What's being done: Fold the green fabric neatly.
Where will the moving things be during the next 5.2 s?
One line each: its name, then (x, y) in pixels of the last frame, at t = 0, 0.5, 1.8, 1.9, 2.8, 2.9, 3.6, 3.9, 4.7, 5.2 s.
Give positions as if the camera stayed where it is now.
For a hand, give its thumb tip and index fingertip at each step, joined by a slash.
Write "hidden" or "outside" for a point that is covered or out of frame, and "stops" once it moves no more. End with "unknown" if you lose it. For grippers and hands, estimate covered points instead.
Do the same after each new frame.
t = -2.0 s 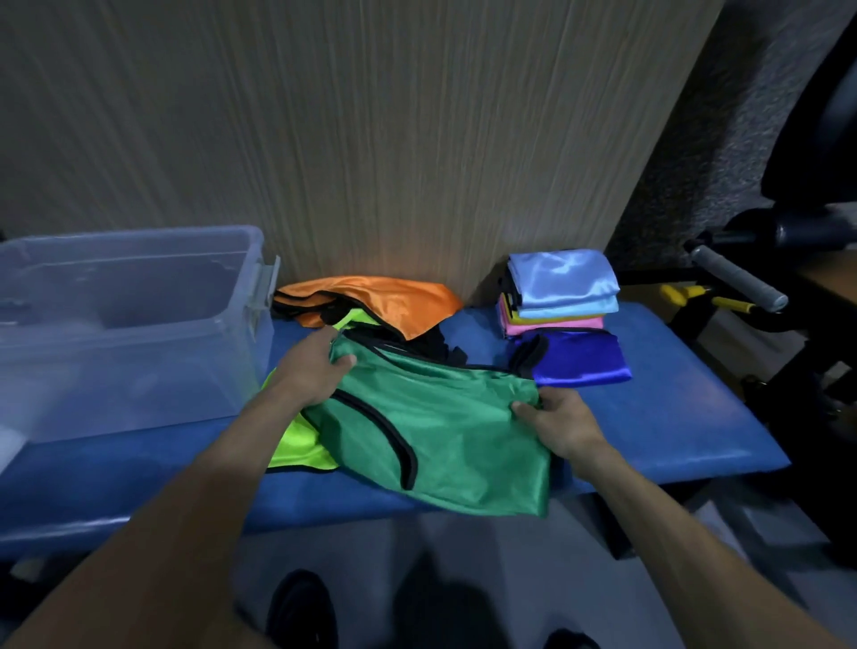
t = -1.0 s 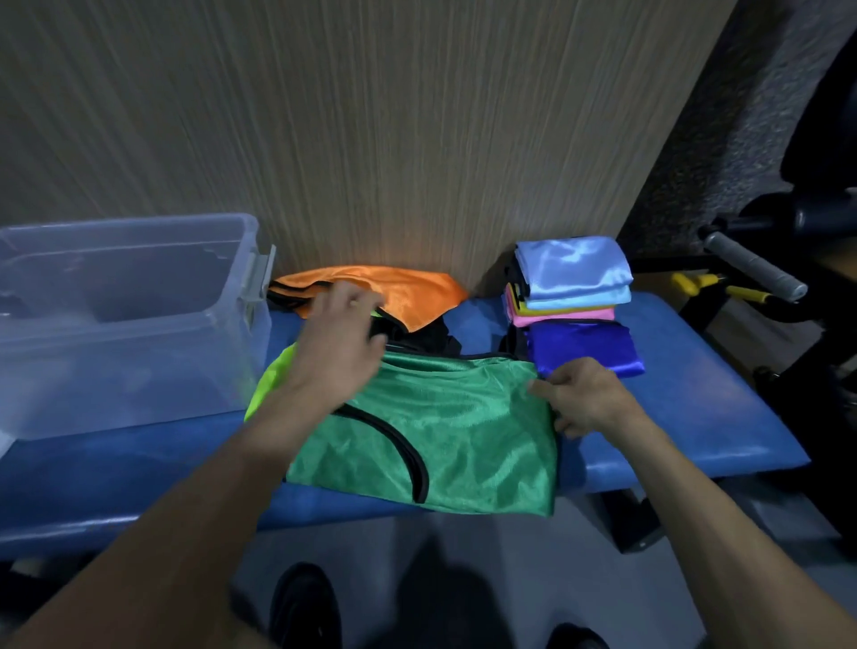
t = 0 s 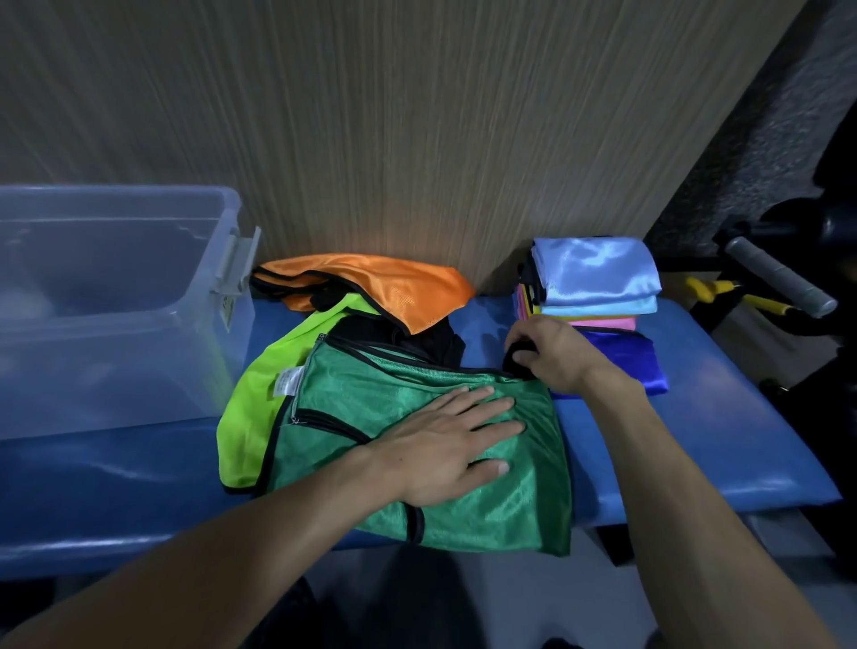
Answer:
green satin vest with black trim: (422, 444) (423, 440) (442, 457) (440, 458) (433, 453) (435, 453) (437, 451) (436, 453) (431, 441) (436, 445)
left hand: (506, 463)/(522, 416) (508, 471)/(524, 420) (448, 407)/(453, 395) (454, 396)/(447, 395) (474, 353)/(458, 332) (471, 348)/(460, 338) (470, 339)/(457, 349) (469, 377)/(470, 330) (481, 449)/(475, 388) (490, 480)/(491, 403)
right hand: (517, 354)/(509, 351) (548, 337)/(560, 339) (503, 391)/(485, 355) (503, 390)/(486, 365) (502, 388)/(475, 360) (506, 390)/(475, 360) (503, 396)/(476, 360) (502, 399)/(478, 361) (518, 412)/(555, 414) (523, 407)/(534, 420)

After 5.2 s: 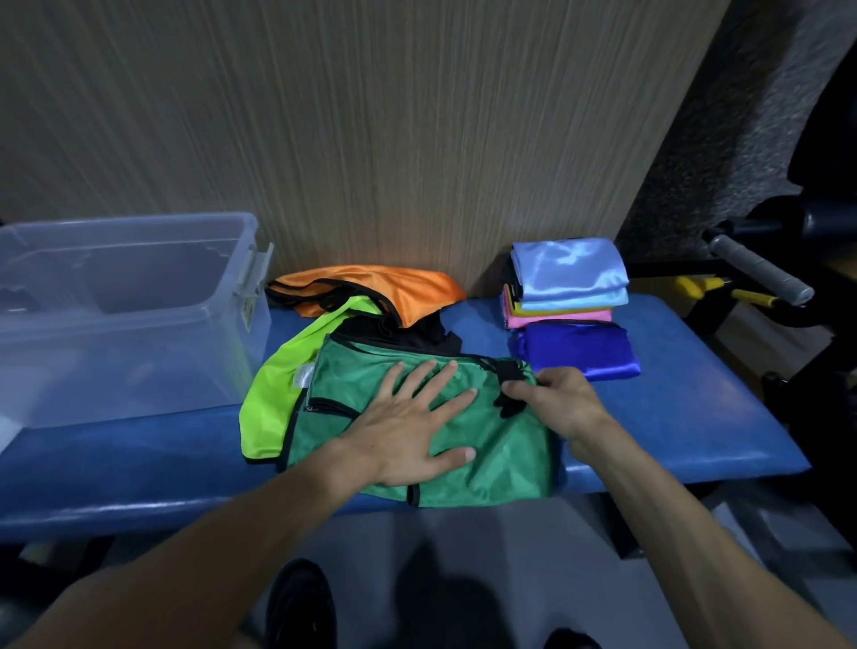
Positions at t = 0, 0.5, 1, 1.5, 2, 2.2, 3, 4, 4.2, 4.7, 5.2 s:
green satin vest with black trim: (426, 423) (442, 425) (373, 436) (375, 408) (379, 418) (382, 415) (386, 413) (392, 394) (393, 395) (499, 368) (475, 385)
left hand: (471, 449)/(473, 386) (429, 416)/(442, 374) (358, 355)/(337, 376) (358, 358)/(329, 375) (357, 359)/(341, 376) (355, 360)/(333, 384) (366, 514)/(383, 457) (357, 422)/(361, 399) (348, 439)/(361, 414) (447, 275)/(463, 289) (446, 324)/(446, 327)
right hand: (502, 388)/(513, 400) (479, 356)/(483, 357) (347, 376)/(359, 361) (349, 506)/(373, 447) (405, 503)/(423, 495) (439, 486)/(441, 488) (433, 496)/(411, 472) (424, 444)/(424, 434) (435, 425)/(426, 414) (543, 303)/(526, 301) (497, 394)/(502, 363)

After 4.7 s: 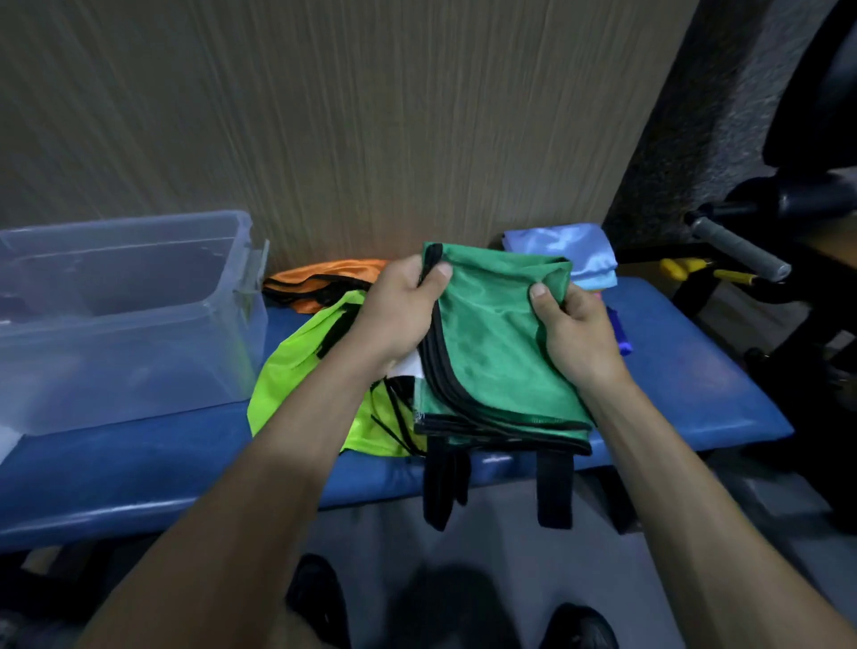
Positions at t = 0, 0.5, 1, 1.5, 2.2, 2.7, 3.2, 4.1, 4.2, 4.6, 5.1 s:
green satin vest with black trim: (498, 351) (474, 371) (478, 364) (479, 364) (475, 368) (474, 371) (479, 367) (469, 362) (471, 365) (472, 393) (476, 389)
left hand: (444, 263)/(460, 276) (443, 313)/(442, 316) (497, 423)/(508, 401) (490, 416)/(509, 409) (463, 383)/(473, 386) (444, 458)/(435, 444) (458, 387)/(439, 394) (432, 405)/(446, 384) (436, 399)/(441, 392) (429, 389)/(399, 413) (431, 355)/(411, 386)
right hand: (539, 286)/(522, 285) (496, 378)/(500, 348) (523, 512)/(510, 437) (526, 416)/(525, 423) (510, 400)/(510, 399) (485, 437)/(478, 392) (499, 444)/(472, 405) (523, 420)/(503, 393) (521, 420)/(502, 383) (515, 441)/(510, 404) (512, 379)/(503, 373)

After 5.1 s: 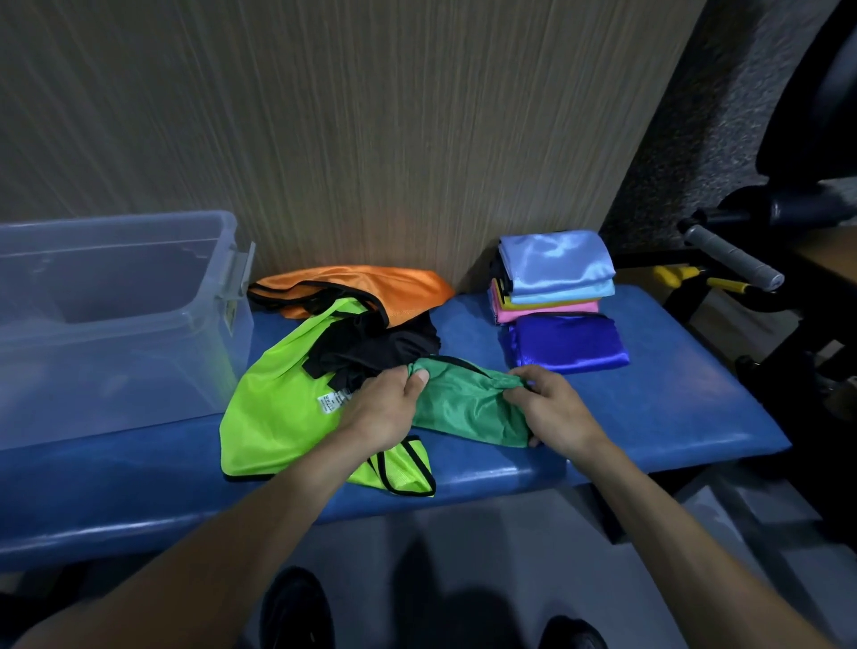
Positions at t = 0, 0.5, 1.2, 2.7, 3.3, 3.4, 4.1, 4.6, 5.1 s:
green satin vest with black trim: (471, 401) (473, 404) (474, 409) (467, 393) (465, 392) (466, 391) (488, 382) (524, 372) (577, 331)
left hand: (425, 366)/(403, 398) (421, 394)/(449, 367) (435, 389)/(461, 376) (442, 354)/(441, 358) (443, 357)/(435, 371) (438, 357)/(422, 373) (455, 349)/(439, 352) (511, 339)/(486, 329) (558, 304)/(540, 313)
right hand: (508, 391)/(499, 384) (515, 400)/(510, 385) (487, 405)/(493, 395) (499, 361)/(515, 367) (499, 344)/(509, 358) (505, 343)/(513, 357) (523, 338)/(535, 353) (541, 318)/(562, 326) (600, 289)/(616, 300)

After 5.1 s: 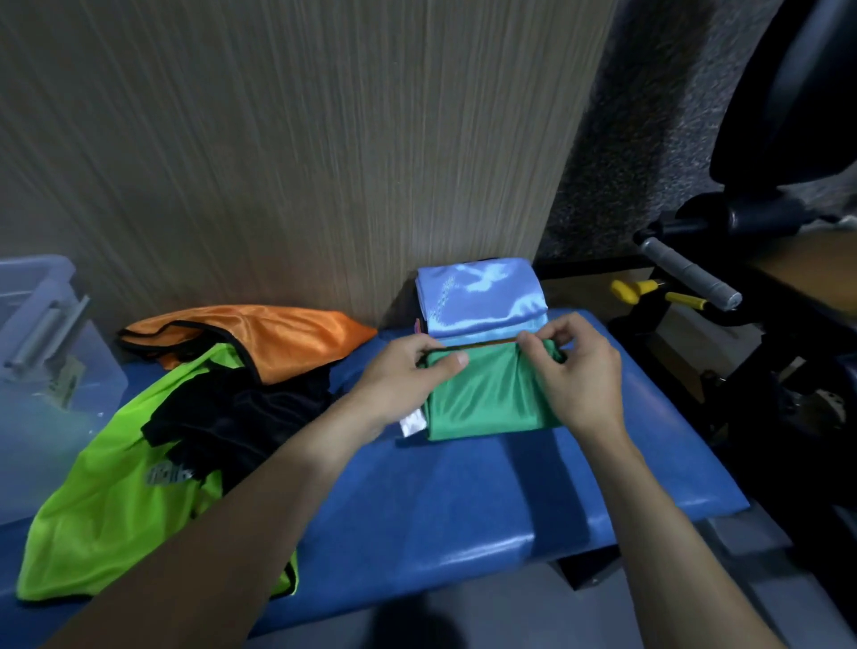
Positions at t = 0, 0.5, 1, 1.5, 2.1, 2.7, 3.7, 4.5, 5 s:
green satin vest with black trim: (491, 391) (493, 380) (494, 374) (491, 375) (511, 378) (504, 382) (438, 407) stops
folded periwinkle satin cloth: (481, 296) (481, 296) (481, 296) (481, 296) (471, 307) (467, 312) (499, 380) (499, 376) (515, 381)
left hand: (472, 356)/(457, 362) (460, 350)/(435, 359) (509, 411)/(500, 376) (504, 415)/(495, 375) (515, 385)/(505, 368) (493, 395)/(493, 384) (410, 354)/(432, 363) (435, 350)/(442, 344) (459, 341)/(445, 341)
right hand: (524, 333)/(543, 347) (539, 333)/(553, 346) (541, 335)/(551, 341) (527, 348)/(535, 348) (542, 312)/(533, 357) (501, 308)/(522, 330) (536, 353)/(554, 351) (536, 357)/(547, 343) (460, 358)/(481, 369)

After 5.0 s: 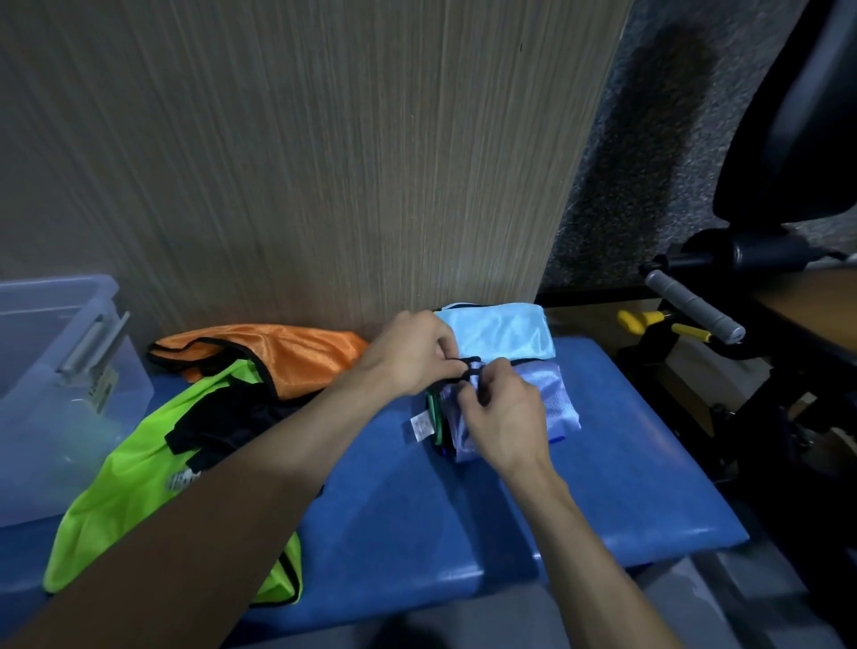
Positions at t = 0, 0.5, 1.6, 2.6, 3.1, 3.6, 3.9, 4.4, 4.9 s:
folded periwinkle satin cloth: (516, 405) (492, 413) (494, 411) (508, 401) (493, 402) (493, 394) stops
left hand: (463, 365)/(450, 364) (450, 387)/(447, 397) (449, 385)/(429, 413) (454, 411)/(492, 390) (511, 365)/(520, 344) (496, 353)/(495, 330) (508, 340)/(522, 311) (517, 347)/(531, 324) (452, 390)/(423, 363)
right hand: (464, 382)/(484, 392) (474, 373)/(478, 384) (532, 383)/(560, 395) (528, 384)/(547, 368) (482, 409)/(505, 379) (474, 410)/(503, 363) (468, 412)/(503, 361) (463, 406)/(504, 354) (470, 409)/(509, 358)

